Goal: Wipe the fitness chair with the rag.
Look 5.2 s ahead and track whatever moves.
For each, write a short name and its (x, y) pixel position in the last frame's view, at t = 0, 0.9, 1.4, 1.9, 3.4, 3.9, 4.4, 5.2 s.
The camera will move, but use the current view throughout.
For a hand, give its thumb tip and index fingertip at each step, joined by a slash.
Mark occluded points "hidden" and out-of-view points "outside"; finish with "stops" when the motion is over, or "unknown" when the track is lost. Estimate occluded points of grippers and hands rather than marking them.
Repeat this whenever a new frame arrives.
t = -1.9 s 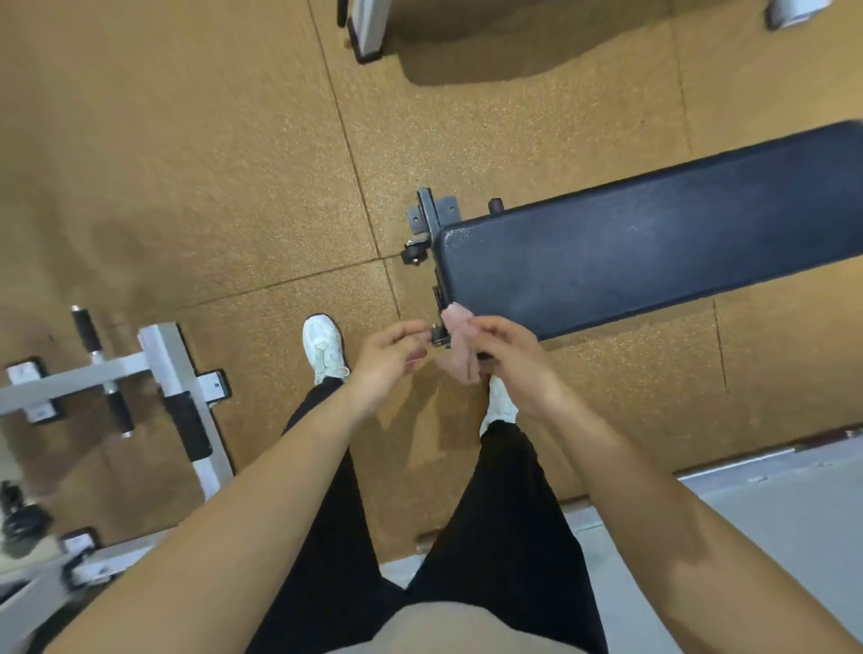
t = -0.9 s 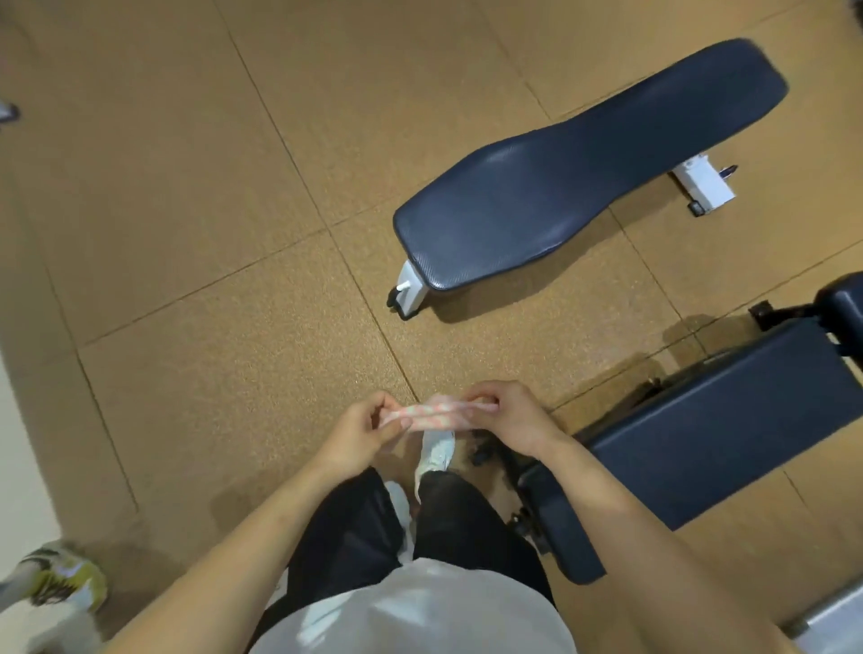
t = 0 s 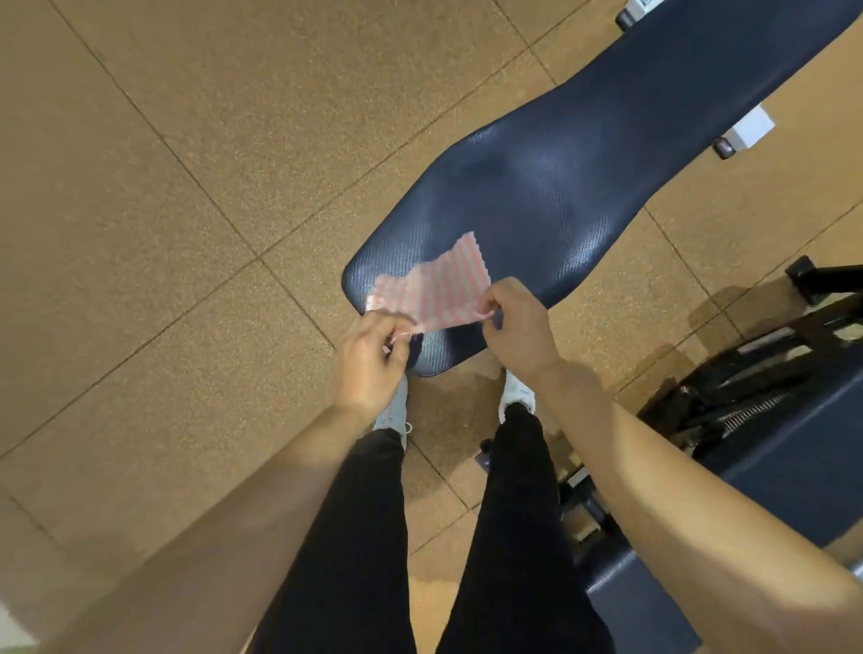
pink and white striped rag: (434, 289) (415, 281) (417, 264) (423, 269) (477, 221) (530, 266) (502, 157) (542, 180)
left hand: (398, 340)/(409, 331) (464, 292)/(434, 253) (467, 264)/(430, 232) (466, 252)/(425, 231) (513, 224)/(480, 200) (571, 260)/(524, 251) (537, 145)/(502, 127) (582, 170)/(538, 154)
right hand: (492, 321)/(485, 311) (514, 297)/(549, 260) (522, 294)/(549, 254) (552, 230)/(553, 192) (574, 225)/(557, 193) (609, 173)/(589, 141) (631, 165)/(613, 135) (656, 135)/(645, 103)

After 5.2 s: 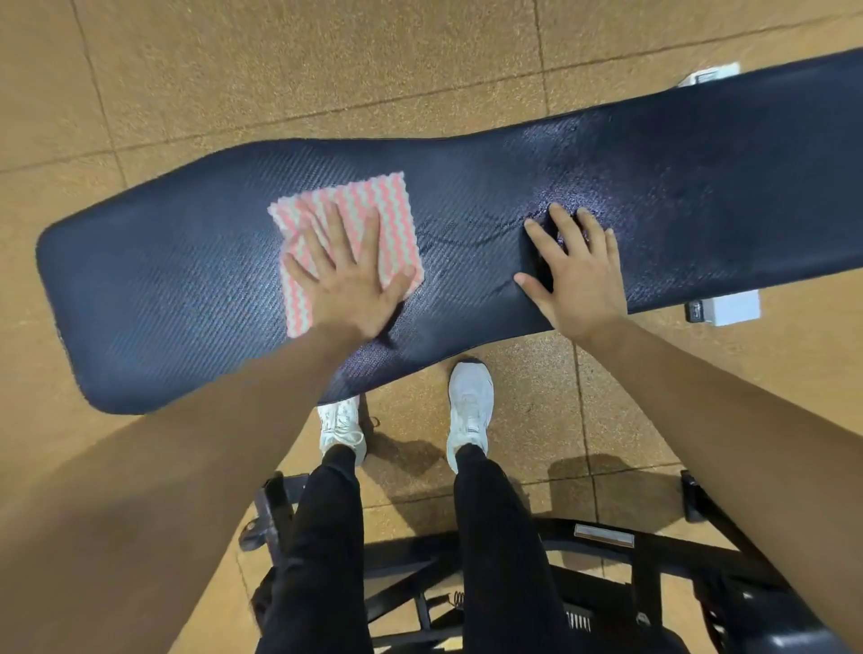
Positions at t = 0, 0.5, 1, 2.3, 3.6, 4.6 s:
pink and white striped rag: (347, 251) (383, 282) (409, 268) (489, 284) (553, 186) (630, 207)
left hand: (407, 266)/(365, 214) (432, 305)/(395, 255) (473, 288)/(428, 228) (545, 305)/(496, 253) (609, 212)/(589, 159) (673, 234)/(663, 180)
right hand: (524, 272)/(536, 223) (538, 278)/(543, 231) (560, 275)/(574, 224) (672, 220)/(703, 167) (701, 241)/(720, 181) (741, 233)/(776, 174)

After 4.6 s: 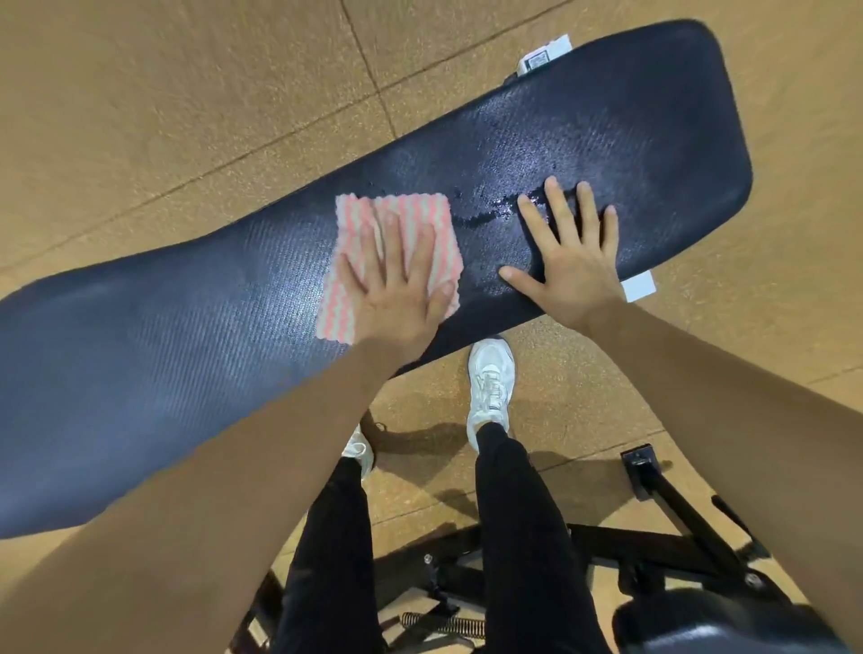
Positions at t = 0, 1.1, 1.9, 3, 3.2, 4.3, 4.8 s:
pink and white striped rag: (390, 264) (430, 200) (504, 131) (587, 107) (590, 96) (664, 74) (688, 184)
left hand: (442, 281)/(418, 229) (492, 219)/(458, 157) (556, 163)/(548, 99) (649, 145)/(634, 73) (650, 126)/(632, 59) (732, 87)/(726, 30) (706, 260)/(739, 209)
right hand: (506, 265)/(528, 198) (558, 279)/(574, 222) (595, 279)/(619, 237) (680, 238)/(731, 177) (688, 238)/(730, 178) (728, 241)/(733, 200) (776, 270)/(779, 241)

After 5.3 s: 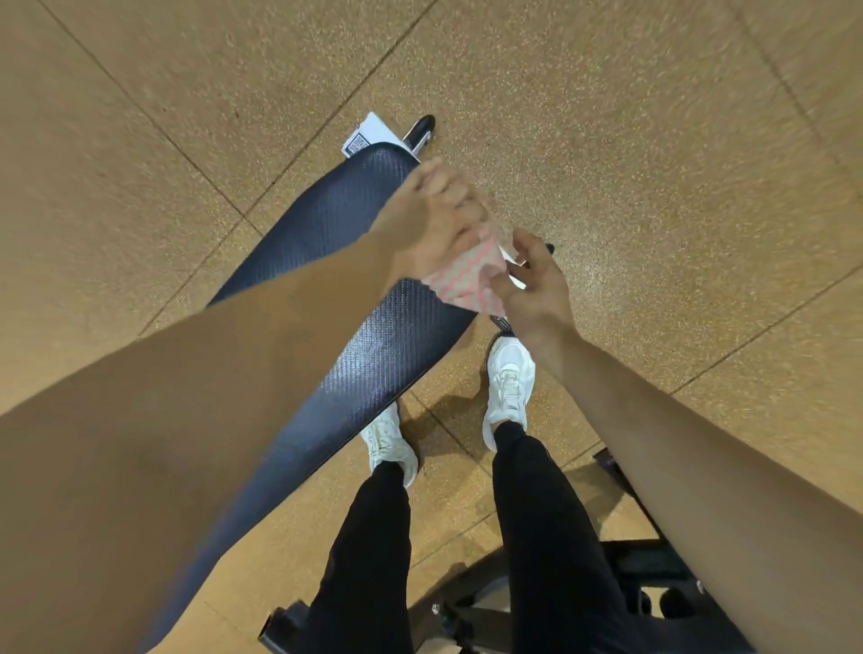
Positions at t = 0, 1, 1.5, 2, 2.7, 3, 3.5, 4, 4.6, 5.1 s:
pink and white striped rag: (468, 271) (346, 201) (261, 283) (178, 374) (105, 449) (80, 467) (15, 517) outside outside outside
left hand: (482, 231)/(477, 220) (330, 185)/(332, 185) (236, 288)/(239, 295) (156, 377)/(165, 378) (69, 459)/(78, 450) (43, 473)/(53, 466) outside outside outside outside
right hand: (489, 268)/(510, 232) (364, 189)/(350, 144) (260, 260)/(267, 232) (180, 359)/(199, 348) (104, 436)/(116, 412) (85, 454)/(91, 433) (14, 518)/(23, 496) outside outside outside

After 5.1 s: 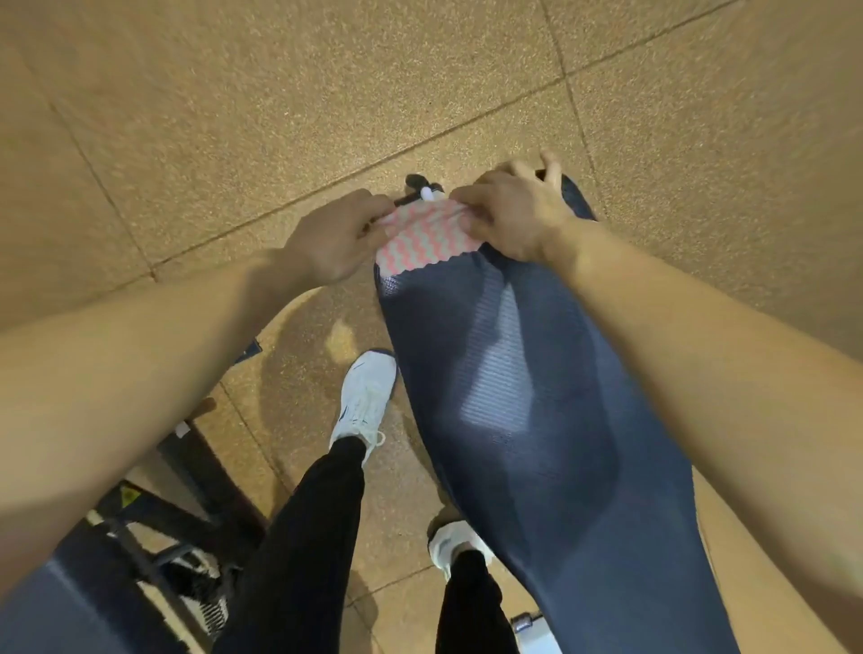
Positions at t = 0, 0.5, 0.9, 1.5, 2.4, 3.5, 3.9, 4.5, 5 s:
pink and white striped rag: (426, 235) (376, 295) (397, 283) (412, 322) (461, 472) (552, 596) (573, 637) outside outside
left hand: (394, 228)/(384, 235) (360, 339)/(356, 334) (367, 277)/(375, 258) (427, 356)/(385, 301) (479, 504)/(421, 456) (575, 631)/(527, 574) outside/(559, 612) outside outside/(581, 651)
right hand: (465, 209)/(454, 202) (395, 275)/(391, 246) (403, 349)/(383, 305) (450, 412)/(479, 337) (537, 519)/(552, 456) (624, 642)/(666, 593) (626, 642)/(659, 593) outside outside

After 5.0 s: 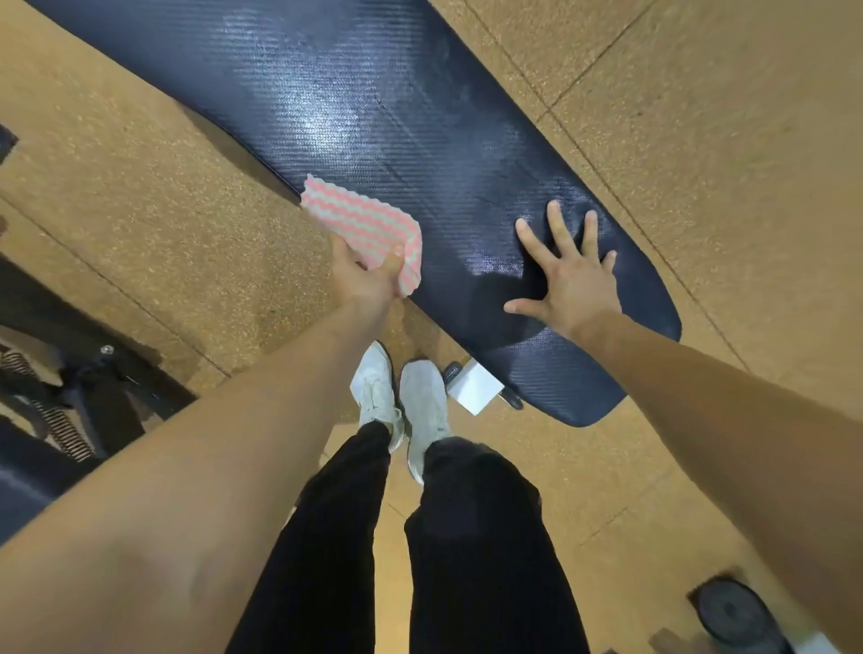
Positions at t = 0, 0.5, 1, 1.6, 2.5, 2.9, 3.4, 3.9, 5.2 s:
pink and white striped rag: (365, 229) (452, 305) (530, 379) (604, 443) (659, 393) (625, 337) (594, 249) (533, 230) (385, 131)
left hand: (407, 247)/(363, 227) (486, 337)/(430, 305) (568, 402)/(513, 385) (637, 459)/(612, 465) (597, 426)/(588, 417) (521, 416)/(501, 383) (480, 405)/(481, 382) (398, 304)/(385, 275) (189, 187)/(187, 136)
right hand: (507, 306)/(524, 221) (526, 298)/(531, 230) (612, 402)/(612, 347) (619, 429)/(601, 424) (722, 375)/(702, 357) (589, 363)/(611, 315) (584, 271)/(598, 220) (503, 274)/(495, 217) (354, 158)/(367, 93)

